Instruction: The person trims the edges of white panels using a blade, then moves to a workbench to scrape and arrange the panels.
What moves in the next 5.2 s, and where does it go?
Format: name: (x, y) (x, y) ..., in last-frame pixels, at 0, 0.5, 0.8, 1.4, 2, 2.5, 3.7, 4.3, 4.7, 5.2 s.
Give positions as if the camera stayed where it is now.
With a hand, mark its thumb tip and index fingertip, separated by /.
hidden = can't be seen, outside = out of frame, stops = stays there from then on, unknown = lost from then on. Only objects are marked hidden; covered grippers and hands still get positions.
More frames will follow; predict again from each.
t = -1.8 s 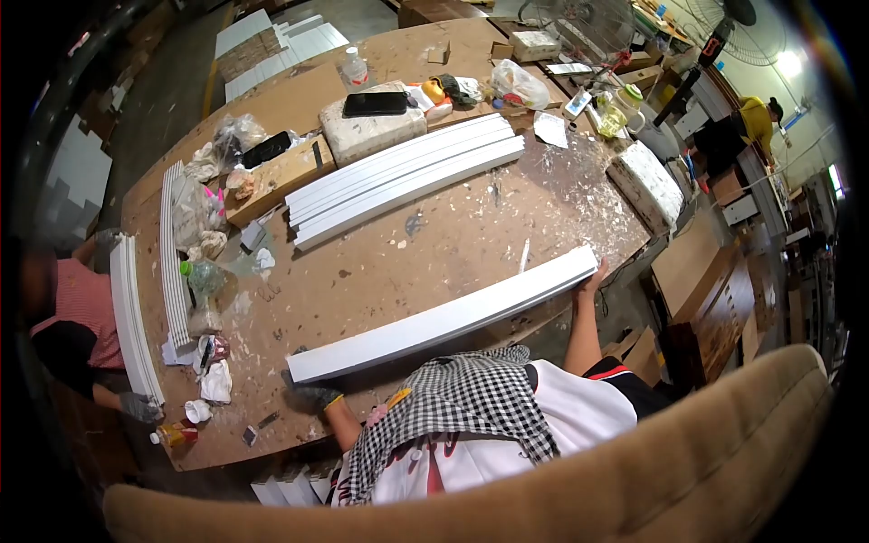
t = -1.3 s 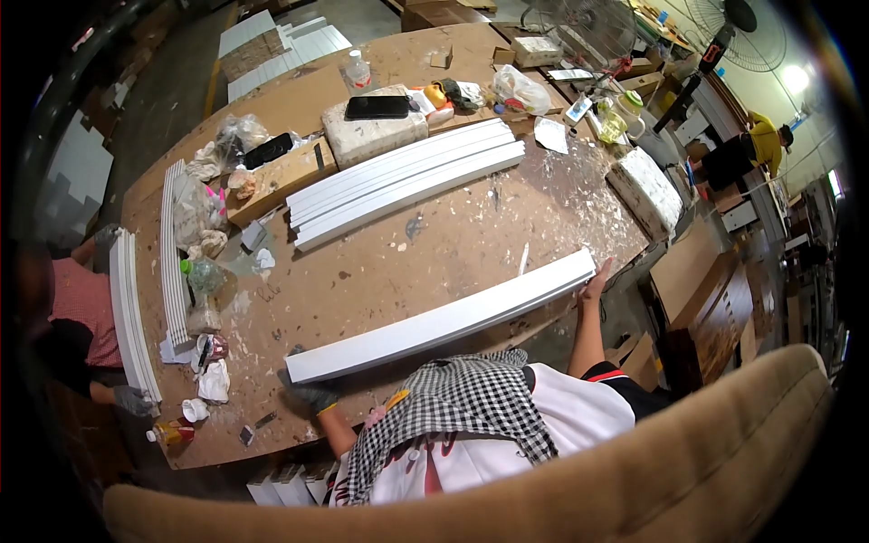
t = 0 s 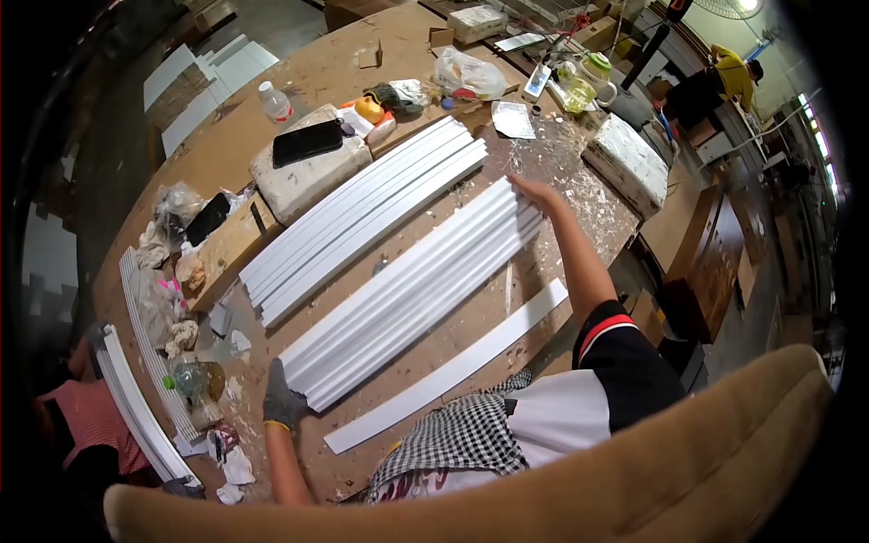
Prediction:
bundle of white panels: (407, 292) (396, 263) (387, 259) (387, 259) (387, 259) (387, 259) (388, 261) (388, 261) (388, 257) (383, 249)
single white panel: (455, 372) (455, 372) (455, 372) (455, 372) (444, 372) (415, 303) (404, 291) (409, 288) (408, 283) (402, 278)
left hand: (309, 382)/(286, 359) (289, 336)/(270, 312) (296, 349)/(263, 324) (323, 393)/(291, 372) (342, 453)/(328, 436) (317, 403)/(303, 387) (264, 291)/(233, 275) (264, 289)/(234, 273) (315, 353)/(271, 333) (318, 347)/(268, 327)
right hand: (506, 173)/(508, 192) (485, 146)/(498, 165) (517, 164)/(523, 163) (532, 243)/(529, 222) (554, 287)/(544, 269) (526, 219)/(518, 208) (464, 130)/(464, 123) (457, 133)/(459, 118) (511, 174)/(508, 165) (498, 176)/(501, 162)

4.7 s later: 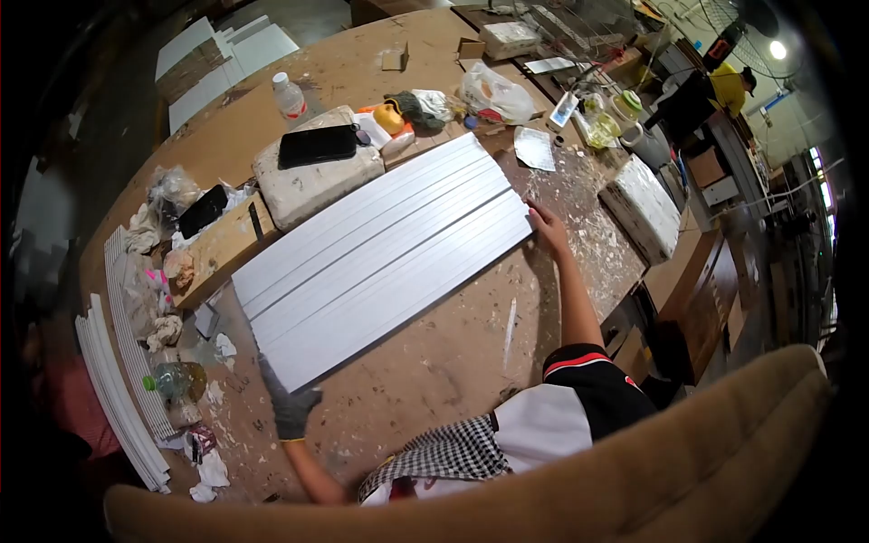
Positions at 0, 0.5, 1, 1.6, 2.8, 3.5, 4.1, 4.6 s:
bundle of white panels: (390, 280) (386, 272) (362, 291) stops
single white panel: (409, 312) (403, 306) (391, 324) hidden hidden hidden hidden hidden
left hand: (303, 370)/(259, 346) (308, 365)/(257, 341) (316, 452)/(292, 443) (429, 524)/(422, 524) (559, 488)/(559, 482) (465, 540)/(452, 529) (474, 537)/(458, 532) (451, 542)/outside
right hand: (528, 209)/(525, 198) (514, 209)/(519, 194) (457, 336)/(453, 324) (423, 505)/(407, 512) (419, 485)/(408, 495) (386, 506)/(361, 505) (386, 511)/(364, 510) (384, 512)/(364, 511)

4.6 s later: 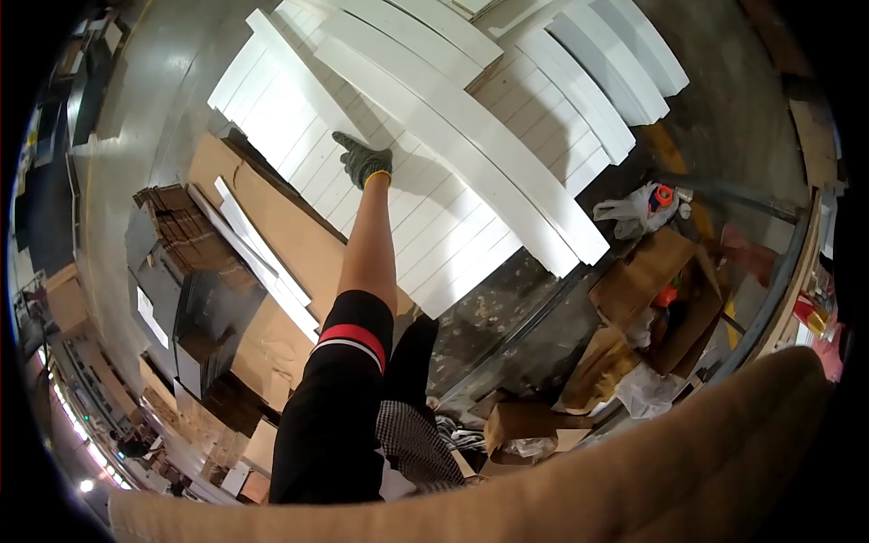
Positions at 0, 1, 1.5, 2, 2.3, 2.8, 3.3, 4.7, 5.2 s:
small bundle of white panels: (312, 81) (327, 210) (330, 360) (398, 387) (464, 487) (517, 541) (606, 519) (677, 460) (676, 453)
thin metal blade: (722, 411) (722, 411) (722, 411) (722, 411) (722, 411) (722, 411) (722, 411) hidden (707, 478)
left hand: (390, 154)/(333, 137) (409, 313)/(355, 286) (420, 430)/(428, 422) (414, 443)/(421, 432) (455, 457)/(463, 442) (510, 503)/(523, 471) (576, 521)/(596, 493) (637, 487)/(679, 478) (634, 461)/(679, 445)
right hand: (609, 465)/(632, 467) (592, 470)/(613, 464) (358, 441)/(415, 380) (433, 432)/(453, 398) (467, 526)/(480, 500) outside (608, 539)/(632, 511) (714, 395)/(715, 391) (696, 484)/(704, 478)

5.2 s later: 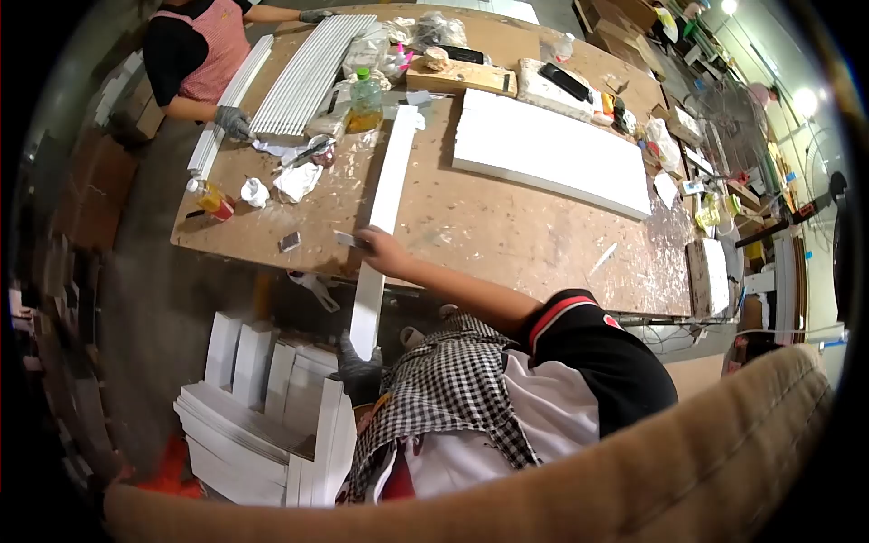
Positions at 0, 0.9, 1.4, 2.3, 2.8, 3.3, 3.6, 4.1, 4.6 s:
small bundle of white panels: (384, 224) (373, 246) (372, 249) (366, 264) (369, 259) (379, 243) (381, 228) (369, 263) (363, 274)
single white panel: hidden hidden hidden hidden (362, 261) (367, 273) (368, 272) (371, 275) (368, 284)
thin metal blade: (348, 239) (412, 142) (393, 185) (336, 385) (388, 242) (357, 340) (373, 260) (385, 178) (370, 265)
left hand: (368, 370)/(338, 352) (368, 385)/(330, 377) (365, 385)/(331, 374) (335, 405)/(313, 396) (363, 381)/(344, 362) (353, 420)/(365, 408) (354, 408)/(367, 402) (339, 401)/(360, 396) (312, 420)/(343, 402)
right hand: (358, 250)/(351, 238) (419, 150)/(406, 140) (414, 178)/(395, 174) (380, 372)/(352, 372) (404, 261)/(392, 245) (399, 328)/(362, 333) (401, 255)/(374, 247) (392, 189)/(382, 183) (389, 283)/(367, 270)

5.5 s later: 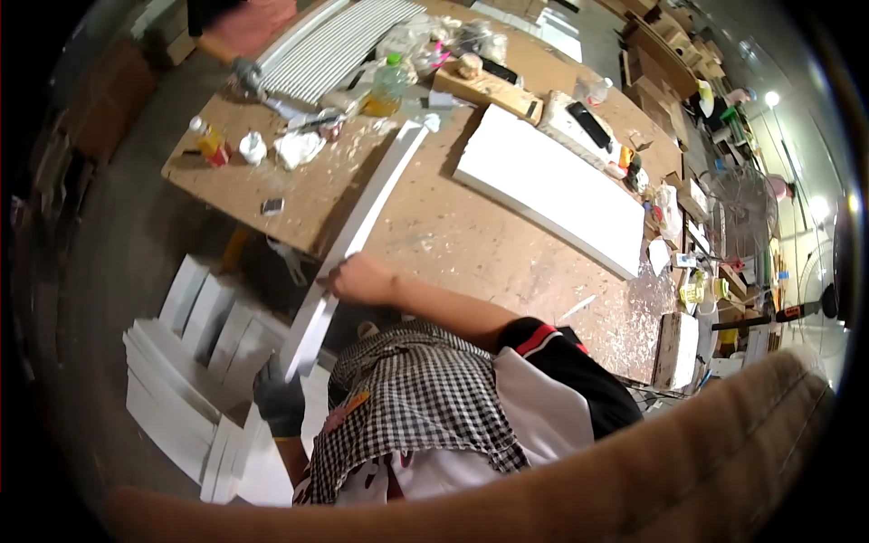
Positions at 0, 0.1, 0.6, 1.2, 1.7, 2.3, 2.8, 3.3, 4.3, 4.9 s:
small bundle of white panels: (352, 238) (353, 238) (375, 200) (359, 229) (352, 237) (353, 237) (352, 237) (354, 236) (348, 243) (349, 245)
single white panel: (364, 242) (391, 220) (522, 258) (551, 235) (551, 228) stops
thin metal blade: hidden hidden hidden (541, 207) (422, 136) (394, 172) (418, 145) (415, 141) (384, 191) (380, 197)
left hand: (295, 372)/(275, 355) (296, 373)/(279, 352) (370, 318)/(354, 280) (327, 355)/(289, 324) (311, 372)/(278, 347) (309, 367)/(279, 344) (309, 368)/(280, 347) (308, 365)/(279, 345) (308, 372)/(279, 352) (307, 369)/(277, 352)
right hand: (340, 287)/(335, 281) (356, 294)/(348, 285) (532, 257)/(529, 256) (538, 219)/(546, 214) (422, 148)/(416, 136) (408, 173)/(397, 161) (424, 162)/(412, 148) (423, 155)/(411, 139) (402, 203)/(386, 181) (403, 206)/(386, 186)

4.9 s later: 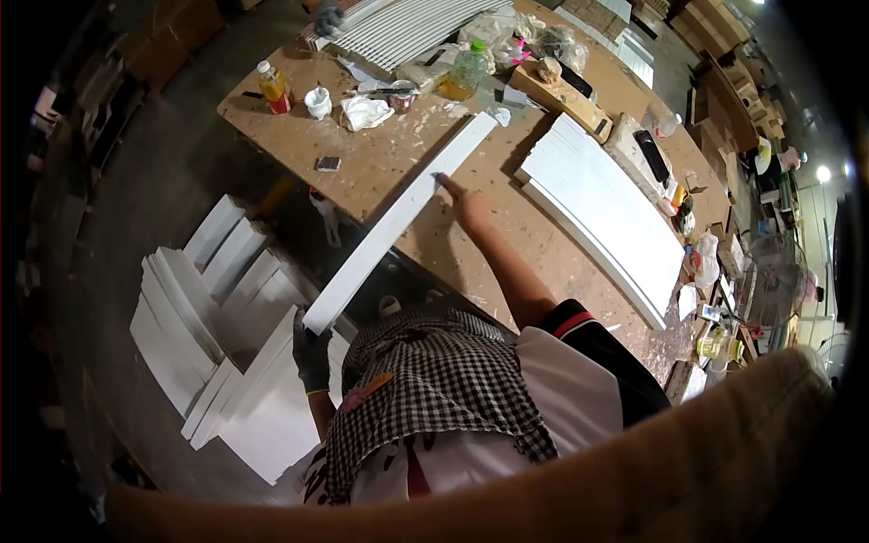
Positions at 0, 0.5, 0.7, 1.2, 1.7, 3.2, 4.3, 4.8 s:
small bundle of white panels: (399, 219) (397, 218) (397, 218) (396, 220) (395, 221) (385, 227) (378, 234) (375, 235)
thin metal blade: (440, 178) (464, 161) (384, 236) (424, 195) (365, 261) (336, 293) (314, 311) (308, 312)
left hand: (328, 331)/(301, 308) (329, 332)/(301, 308) (327, 331)/(300, 308) (329, 331)/(300, 308) (329, 331)/(301, 307) (308, 339)/(302, 320) (321, 329)/(309, 311) (321, 330)/(309, 312)
right hand: (461, 192)/(448, 168) (465, 186)/(458, 162) (417, 240)/(399, 217) (433, 226)/(418, 202) (407, 267)/(378, 243) (365, 307)/(336, 286) (335, 326)/(310, 305) (335, 326)/(308, 306)

